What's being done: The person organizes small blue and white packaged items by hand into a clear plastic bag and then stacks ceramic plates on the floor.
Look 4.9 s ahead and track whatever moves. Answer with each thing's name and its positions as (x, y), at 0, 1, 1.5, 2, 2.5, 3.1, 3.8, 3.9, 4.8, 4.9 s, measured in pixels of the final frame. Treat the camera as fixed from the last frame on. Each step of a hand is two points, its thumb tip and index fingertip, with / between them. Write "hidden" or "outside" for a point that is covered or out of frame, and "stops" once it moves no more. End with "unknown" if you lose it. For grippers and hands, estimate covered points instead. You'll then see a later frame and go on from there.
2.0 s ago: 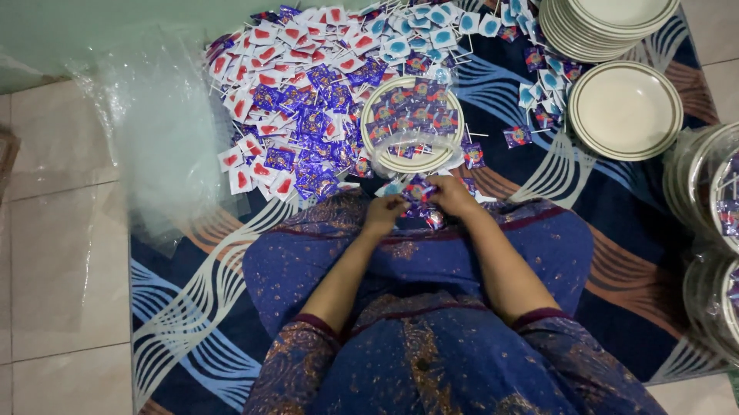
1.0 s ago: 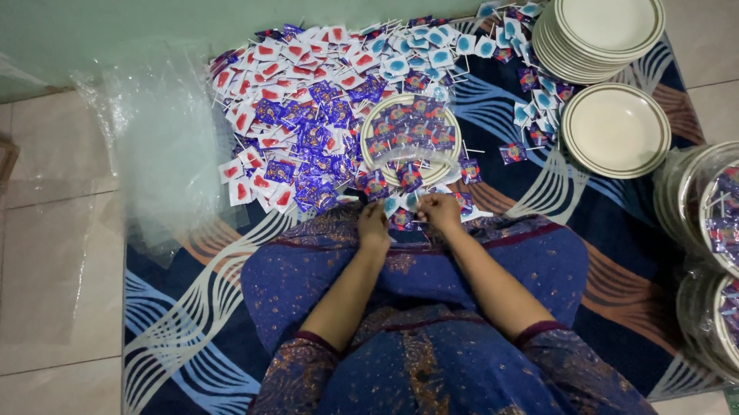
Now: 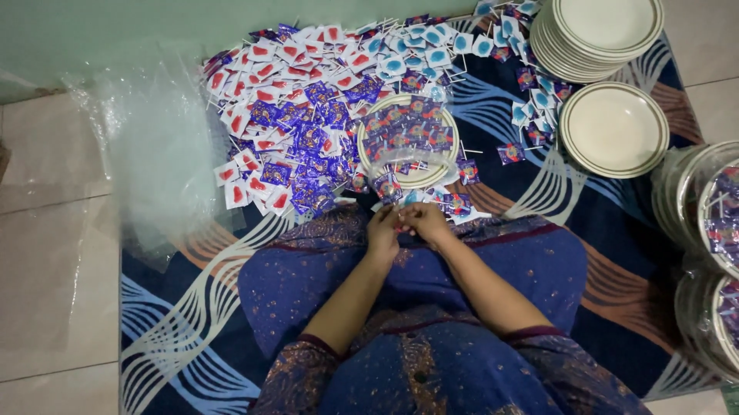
purple wrapped lollipop: (388, 188) (397, 158) hidden hidden hidden hidden hidden hidden hidden hidden
purple wrapped lollipop: (457, 204) (457, 204) (453, 196) (449, 187) (423, 167) (419, 159) hidden hidden hidden hidden
blue and white wrapped lollipop: hidden hidden (401, 210) (400, 216) (392, 222) (395, 220) (392, 209) (400, 201) (424, 163) hidden
left hand: (399, 204)/(397, 203) (398, 217)/(393, 202) (399, 235)/(403, 220) (393, 210)/(392, 210) (385, 219)/(385, 216) (387, 216)/(388, 214) (380, 205)/(387, 208) (373, 203)/(384, 204) (382, 208)/(386, 206) (386, 210)/(388, 206)
right hand: (400, 218)/(399, 213) (406, 168)/(409, 171) (441, 185)/(449, 176) (438, 200)/(452, 187) (434, 179)/(431, 170) (418, 184)/(421, 164) (413, 203)/(412, 198) (416, 196)/(417, 193) (429, 177)/(425, 169) (431, 190)/(425, 183)

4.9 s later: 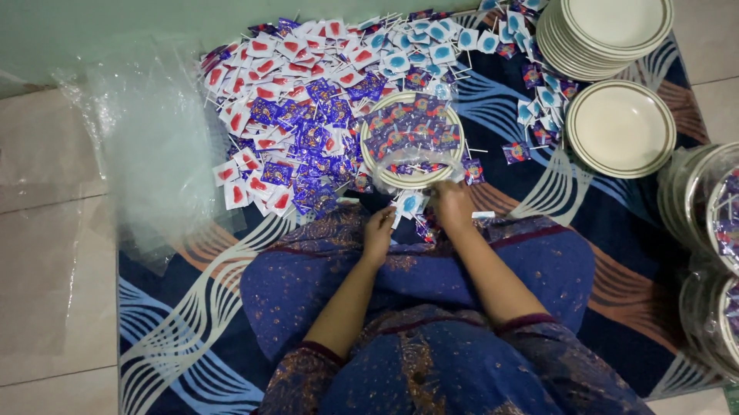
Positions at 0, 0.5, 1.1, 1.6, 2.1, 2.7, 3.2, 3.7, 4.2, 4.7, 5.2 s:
purple wrapped lollipop: (426, 229) (429, 218) (416, 221) (421, 189) (418, 167) hidden hidden hidden hidden hidden hidden
purple wrapped lollipop: hidden (395, 214) (395, 215) (386, 209) (391, 211) (392, 209) (415, 177) (407, 166) hidden hidden hidden
left hand: (394, 213)/(395, 208) (408, 226)/(405, 216) (405, 222)/(397, 211) (390, 210)/(385, 205) (397, 212)/(389, 205) (397, 208)/(391, 204) (389, 208)/(387, 203) (391, 210)/(390, 203) (400, 228)/(395, 214) (410, 225)/(403, 209) (397, 224)/(393, 206)
right hand: (439, 193)/(433, 185) (434, 216)/(434, 207) (418, 216)/(421, 210) (424, 192)/(424, 186) (427, 178)/(426, 164) (417, 236)/(416, 230) (424, 204)/(427, 200) (420, 173)/(422, 173) (450, 209)/(462, 181) (426, 228)/(426, 209) (433, 218)/(431, 208)

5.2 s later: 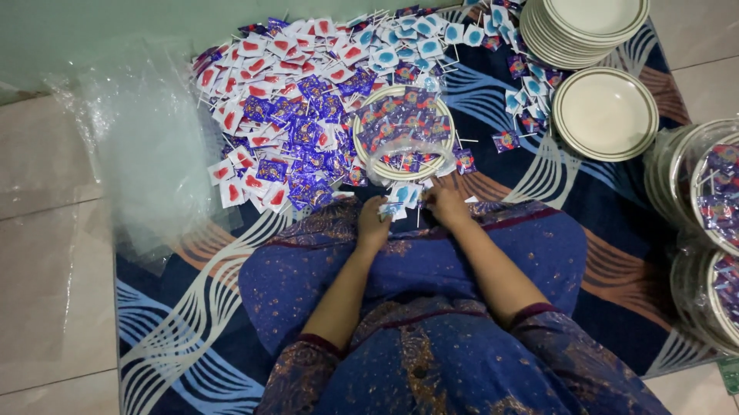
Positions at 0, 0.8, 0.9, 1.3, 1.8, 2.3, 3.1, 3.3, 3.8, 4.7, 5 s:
purple wrapped lollipop: (425, 197) (416, 191) (424, 178) (414, 164) (397, 161) hidden hidden hidden hidden hidden hidden
blue and white wrapped lollipop: hidden hidden hidden (398, 198) (398, 198) (402, 205) (426, 169) (421, 164) (419, 162) (414, 160) hidden
right hand: (426, 207)/(423, 197) (438, 214)/(436, 215) (435, 199)/(436, 199) (425, 166)/(423, 169) (405, 159)/(406, 170) (419, 201)/(412, 193) (430, 163)/(434, 165) (426, 158)/(429, 158) (417, 176)/(423, 163) (403, 178)/(410, 156) (409, 206)/(400, 191)

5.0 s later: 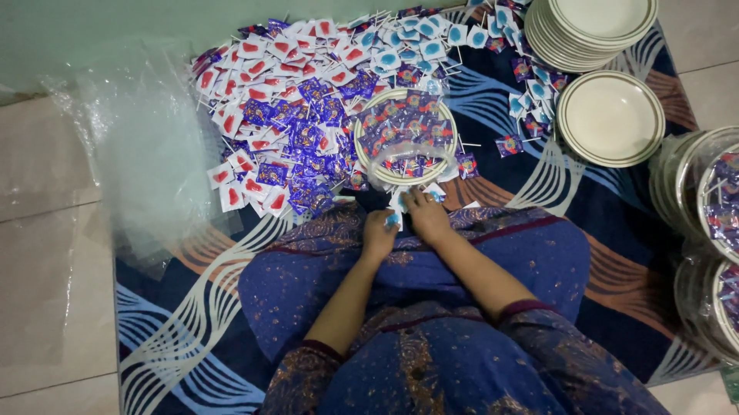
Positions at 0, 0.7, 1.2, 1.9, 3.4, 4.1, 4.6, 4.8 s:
blue and white wrapped lollipop: (403, 199) (412, 188) (400, 170) (399, 167) hidden hidden hidden hidden
blue and white wrapped lollipop: (394, 220) (390, 218) (386, 215) (394, 222) (404, 168) hidden hidden hidden
left hand: (399, 224)/(394, 211) (398, 230)/(394, 214) (396, 231)/(392, 214) (386, 227)/(387, 215) (412, 204)/(413, 175) (414, 226)/(418, 206) (412, 231)/(409, 209) (422, 238)/(419, 215)
right hand: (413, 210)/(404, 195) (419, 189)/(421, 181) (412, 173)/(409, 160) (426, 187)/(424, 181) (415, 179)/(414, 177) (440, 201)/(444, 189) (420, 223)/(419, 206) (421, 225)/(419, 192)

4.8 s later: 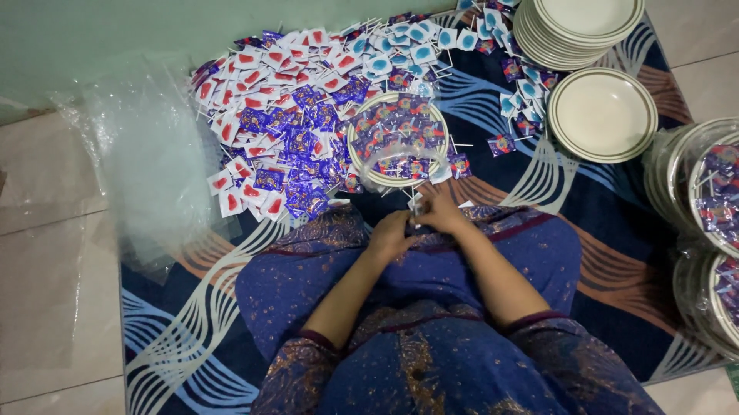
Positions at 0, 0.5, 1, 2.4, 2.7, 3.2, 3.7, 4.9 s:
blue and white wrapped lollipop: (413, 214) (401, 207) (394, 194) (401, 167) hidden hidden hidden hidden
blue and white wrapped lollipop: hidden (418, 208) (418, 208) (403, 228) (401, 231) (399, 219) (382, 205) (375, 203)
blue and white wrapped lollipop: hidden hidden hidden (446, 218) (421, 217) (406, 213) (381, 198) (392, 165)
left hand: (415, 237)/(412, 214) (402, 212)/(400, 205) (380, 198)/(371, 184) (399, 238)/(405, 217) (403, 246)/(400, 224) (414, 219)/(409, 207) (390, 196)/(384, 198) (380, 206)/(379, 189)
right hand: (415, 225)/(412, 192) (424, 190)/(417, 174) (419, 206)/(420, 202) (456, 204)/(462, 182) (431, 214)/(429, 191) (416, 202)/(416, 193) (419, 206)/(416, 204) (398, 166)/(403, 167)

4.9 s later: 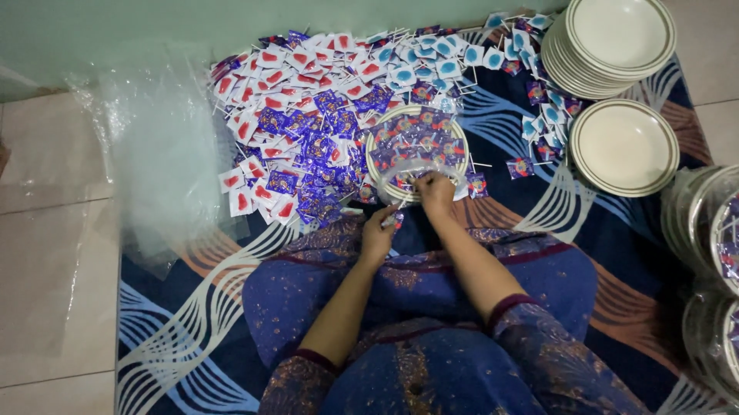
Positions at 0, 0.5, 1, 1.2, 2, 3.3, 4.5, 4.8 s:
blue and white wrapped lollipop: (394, 219) (407, 219) (421, 217) (430, 195) (423, 174) hidden hidden hidden
left hand: (397, 222)/(397, 204) (405, 224)/(395, 200) (414, 213)/(408, 195) (383, 201)/(377, 191) (391, 203)/(374, 180) (380, 201)/(375, 196) (397, 215)/(391, 207) (379, 205)/(378, 209)
right hand: (416, 181)/(421, 183) (433, 206)/(435, 212) (442, 239)/(441, 233) (445, 222)/(446, 218) (426, 173)/(422, 169) (468, 196)/(473, 191) (457, 203)/(462, 195) (465, 202)/(468, 193)

